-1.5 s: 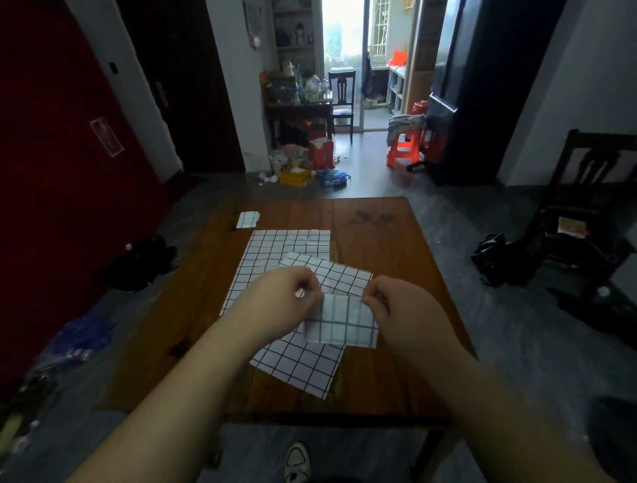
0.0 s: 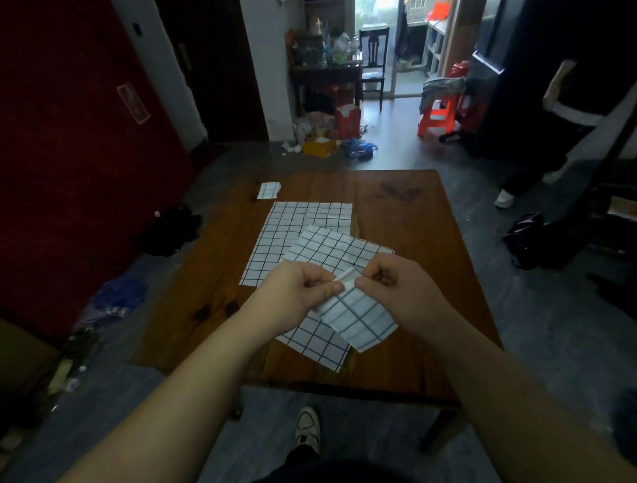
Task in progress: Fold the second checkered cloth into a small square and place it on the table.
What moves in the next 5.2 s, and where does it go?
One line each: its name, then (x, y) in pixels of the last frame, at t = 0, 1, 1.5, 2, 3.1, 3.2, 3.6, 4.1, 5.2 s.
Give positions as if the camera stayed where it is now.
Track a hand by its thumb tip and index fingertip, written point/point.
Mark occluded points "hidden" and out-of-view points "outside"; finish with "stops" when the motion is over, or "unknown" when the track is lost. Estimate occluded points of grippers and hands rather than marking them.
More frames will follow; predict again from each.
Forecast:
small folded white checkered cloth: (356, 313) (77, 334) outside outside (1, 139) (18, 134) (106, 113) (188, 90) (322, 93)
left hand: (339, 285)/(343, 289) (67, 327)/(80, 329) outside outside (9, 150)/(13, 149) (27, 145)/(29, 145) (109, 119)/(112, 119) (190, 96)/(193, 96) (327, 96)/(329, 97)
right hand: (356, 279)/(364, 286) (125, 312)/(121, 315) outside outside (27, 147)/(26, 149) (42, 142)/(38, 142) (123, 121)/(124, 124) (199, 97)/(199, 101) (320, 99)/(321, 102)

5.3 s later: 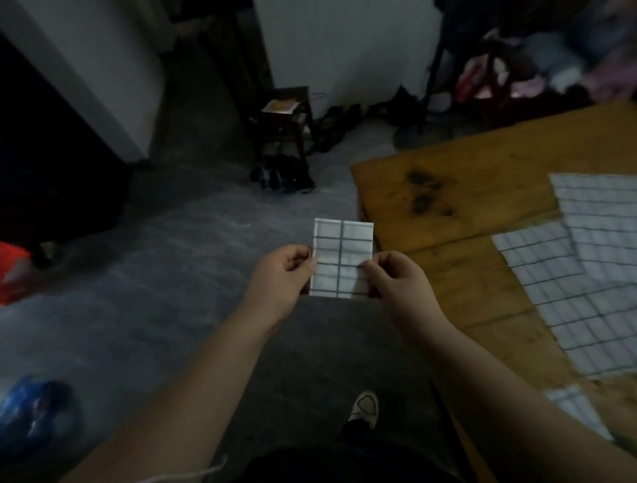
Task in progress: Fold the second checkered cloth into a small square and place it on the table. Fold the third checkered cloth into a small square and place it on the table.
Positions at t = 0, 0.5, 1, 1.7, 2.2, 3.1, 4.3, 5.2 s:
small folded white checkered cloth: (341, 258) (488, 254) (495, 307) (486, 309) (491, 308) stops
left hand: (314, 261)/(320, 257) (471, 237)/(477, 236) (479, 291)/(489, 288) (473, 295)/(482, 296) (511, 350)/(561, 352) unknown
right hand: (367, 261)/(362, 264) (512, 268)/(507, 267) (510, 323)/(522, 323) (485, 326)/(495, 323) (539, 390)/(578, 392) unknown

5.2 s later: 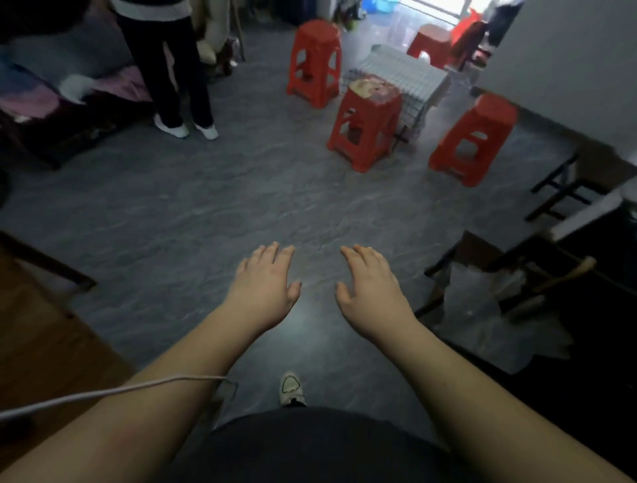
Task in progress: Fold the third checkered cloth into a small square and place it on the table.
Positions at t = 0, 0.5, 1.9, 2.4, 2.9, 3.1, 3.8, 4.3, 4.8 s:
left hand: (298, 278)/(287, 242) (160, 191)/(134, 174) outside (50, 292)/(8, 325) (68, 300)/(49, 301) (43, 289)/(42, 291) outside outside outside
right hand: (338, 279)/(347, 244) (204, 162)/(198, 138) outside (10, 250)/outside outside outside outside outside outside

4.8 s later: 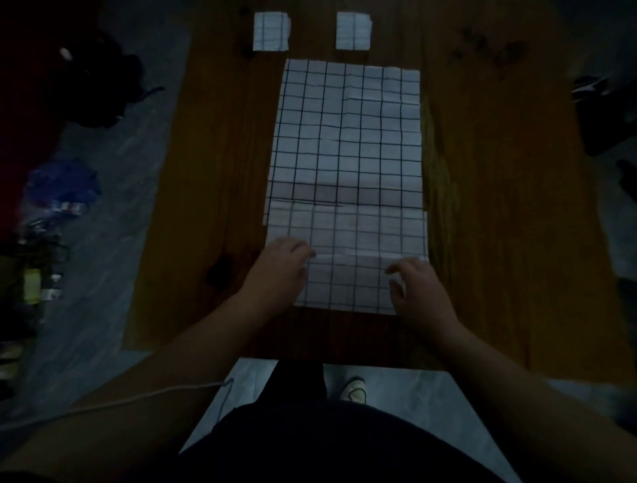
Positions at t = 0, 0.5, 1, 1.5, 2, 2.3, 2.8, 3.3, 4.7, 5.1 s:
white checkered cloth: (347, 257) (345, 258) (345, 257) (362, 265) (428, 362) outside hidden hidden hidden hidden
left hand: (304, 265)/(315, 249) (323, 311)/(327, 298) (328, 311)/(328, 298) (354, 286)/(353, 284) (461, 296)/(433, 269) unknown
right hand: (392, 284)/(386, 269) (359, 312)/(358, 305) (364, 309)/(362, 306) (384, 298)/(385, 273) (500, 296)/(480, 283) unknown

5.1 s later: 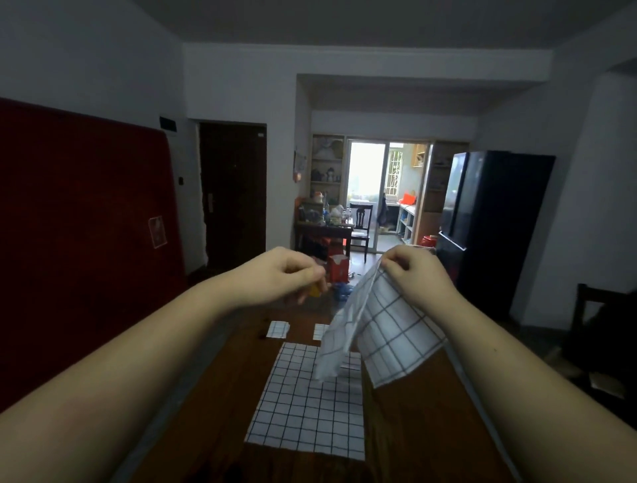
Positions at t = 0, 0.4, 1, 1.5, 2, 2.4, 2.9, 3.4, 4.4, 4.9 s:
white checkered cloth: (376, 322) (373, 341) (368, 355) (353, 348) (360, 346) (353, 343) (348, 356) (366, 372) (355, 361) (378, 346)
left hand: (326, 270)/(328, 290) (378, 277)/(380, 268) (378, 280)/(374, 282) (353, 266)/(355, 269) (351, 270)/(355, 272) (340, 262)/(343, 266) (359, 283)/(361, 285) (366, 282)/(367, 286) (371, 287)/(367, 281) (356, 301)/(361, 313)
right hand: (382, 262)/(378, 266) (382, 268)/(378, 269) (380, 283)/(381, 289) (385, 294)/(386, 297) (389, 296)/(391, 300) (410, 303)/(407, 306) (400, 301)/(396, 288) (383, 297)/(384, 308) (372, 291)/(375, 294) (409, 274)/(408, 281)

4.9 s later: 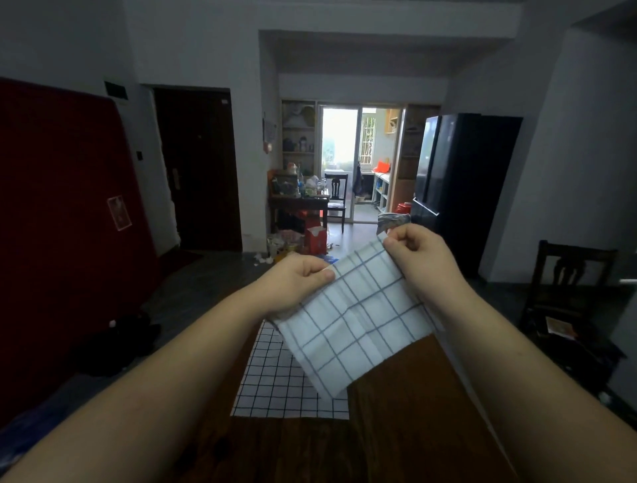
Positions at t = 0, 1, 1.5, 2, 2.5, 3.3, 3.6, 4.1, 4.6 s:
white checkered cloth: (356, 314) (357, 304) (350, 330) (365, 312) (358, 303) (329, 303) (336, 311) (350, 324) (355, 343)
left hand: (332, 271)/(338, 282) (272, 278)/(283, 279) (350, 273)/(343, 286) (303, 304)/(311, 306) (319, 294)/(327, 283) (319, 258)/(332, 260) (334, 266)/(341, 269) (340, 273)/(343, 275) (353, 284)/(354, 289)
right hand: (385, 238)/(384, 246) (404, 240)/(398, 245) (357, 261)/(359, 265) (388, 240)/(387, 246) (382, 241)/(382, 245) (352, 300)/(347, 297) (355, 280)/(351, 269) (358, 283)/(360, 293) (357, 280)/(355, 283)

